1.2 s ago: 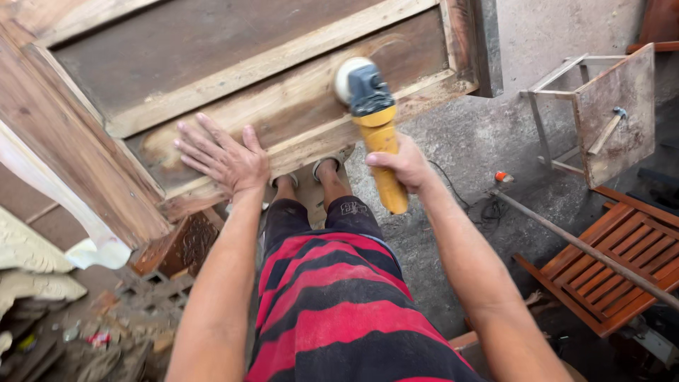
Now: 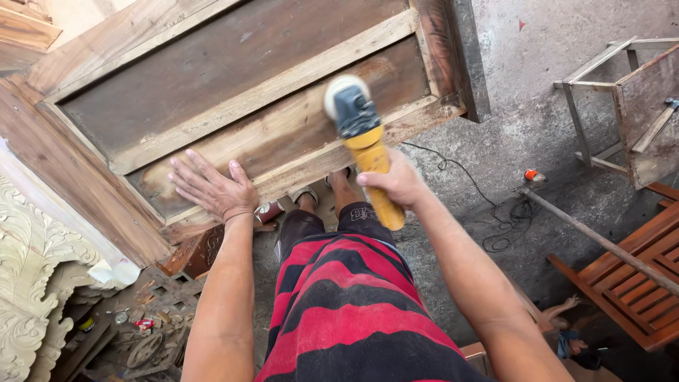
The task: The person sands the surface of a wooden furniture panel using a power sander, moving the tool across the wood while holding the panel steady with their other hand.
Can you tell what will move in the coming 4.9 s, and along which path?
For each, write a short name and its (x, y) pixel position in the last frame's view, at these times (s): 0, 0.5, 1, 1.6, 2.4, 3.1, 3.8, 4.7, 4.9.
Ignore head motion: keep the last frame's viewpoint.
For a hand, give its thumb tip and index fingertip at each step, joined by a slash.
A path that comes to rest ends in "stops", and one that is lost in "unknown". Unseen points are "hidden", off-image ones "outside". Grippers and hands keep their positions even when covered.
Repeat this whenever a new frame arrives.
yellow and gray power sander: (365, 146) (396, 125) (321, 158) (233, 213) (232, 217) (319, 184) (243, 216) (248, 208) (225, 222)
left hand: (234, 161)/(184, 150) (234, 162)/(184, 152) (227, 158)/(175, 147) (180, 237)/(113, 198) (179, 240)/(117, 205) (199, 244)/(165, 233) (239, 237)/(270, 225) (250, 229)/(277, 219) (226, 241)/(259, 230)
right hand: (360, 177)/(360, 160) (384, 156)/(385, 145) (316, 191)/(320, 176) (236, 240)/(244, 224) (234, 241)/(246, 226) (313, 209)/(322, 192) (258, 243)/(258, 225) (264, 235)/(265, 217) (242, 248)/(240, 228)

